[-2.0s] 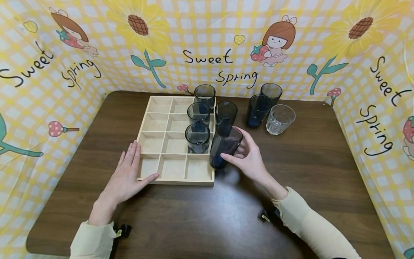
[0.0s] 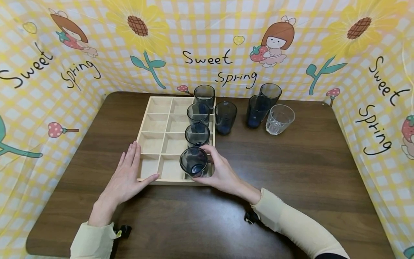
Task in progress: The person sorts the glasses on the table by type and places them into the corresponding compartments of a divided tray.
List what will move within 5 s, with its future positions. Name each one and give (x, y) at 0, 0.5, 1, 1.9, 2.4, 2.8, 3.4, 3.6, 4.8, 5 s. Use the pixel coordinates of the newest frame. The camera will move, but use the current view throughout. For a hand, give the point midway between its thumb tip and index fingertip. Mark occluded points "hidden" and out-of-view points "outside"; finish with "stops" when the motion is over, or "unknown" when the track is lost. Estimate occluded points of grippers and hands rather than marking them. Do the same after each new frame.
right hand: (190, 163) (190, 163) (191, 162) (219, 136) (226, 123) (225, 119) (222, 116) (222, 114) (220, 110) (221, 106)

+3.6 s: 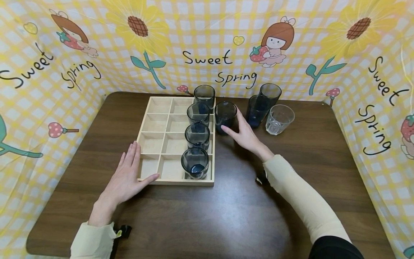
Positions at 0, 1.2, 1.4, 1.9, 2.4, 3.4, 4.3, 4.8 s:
tall smoky blue glass: (226, 118) (226, 118) (226, 115) (220, 102) (208, 89) (180, 88) (174, 95) (173, 99)
right hand: (222, 114) (220, 110) (220, 106) (216, 91) (203, 75) (176, 74) (165, 89) (165, 97)

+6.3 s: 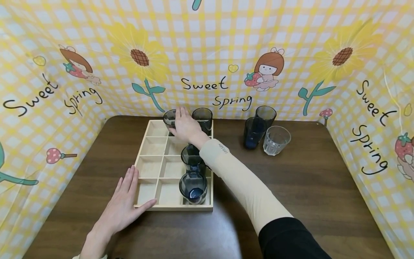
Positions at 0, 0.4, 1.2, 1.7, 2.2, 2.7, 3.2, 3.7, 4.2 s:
tall smoky blue glass: (253, 133) (253, 133) (253, 133) (253, 133) (253, 133) (249, 132) (248, 134) (244, 134) (241, 135)
right hand: (167, 117) (165, 116) (209, 109) (242, 117) (244, 123) (245, 126) (242, 127) (237, 128) (234, 127)

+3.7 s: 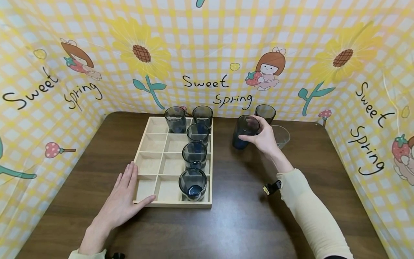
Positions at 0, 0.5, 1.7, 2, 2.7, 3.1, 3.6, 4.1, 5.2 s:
tall smoky blue glass: (245, 132) (242, 133) (219, 115) (196, 114) (175, 122) (171, 126) (170, 131) (171, 134) (172, 136)
right hand: (237, 126) (235, 125) (214, 101) (192, 99) (169, 109) (162, 118) (161, 127) (163, 130) (166, 133)

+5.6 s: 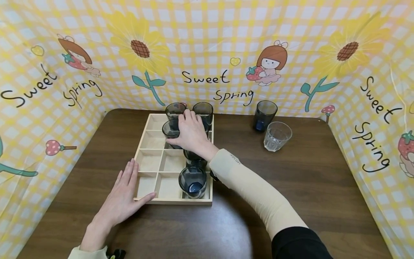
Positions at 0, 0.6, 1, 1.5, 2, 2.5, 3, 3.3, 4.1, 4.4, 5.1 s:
tall smoky blue glass: (264, 116) (264, 116) (264, 116) (264, 116) (264, 116) (264, 116) (264, 116) (265, 116) (263, 107) (252, 105) (233, 105)
right hand: (167, 130) (168, 132) (168, 133) (174, 118) (203, 111) (246, 101) (259, 103) (258, 107) (253, 105) (243, 102) (228, 98)

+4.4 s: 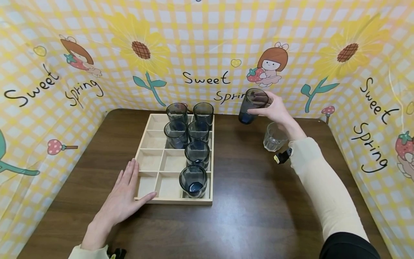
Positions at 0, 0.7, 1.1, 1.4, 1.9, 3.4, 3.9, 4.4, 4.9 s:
tall smoky blue glass: (252, 106) (233, 107) (221, 114) (203, 119) (168, 139) (165, 156) stops
right hand: (244, 102) (228, 99) (215, 101) (198, 107) (160, 131) (157, 154) (160, 153) stops

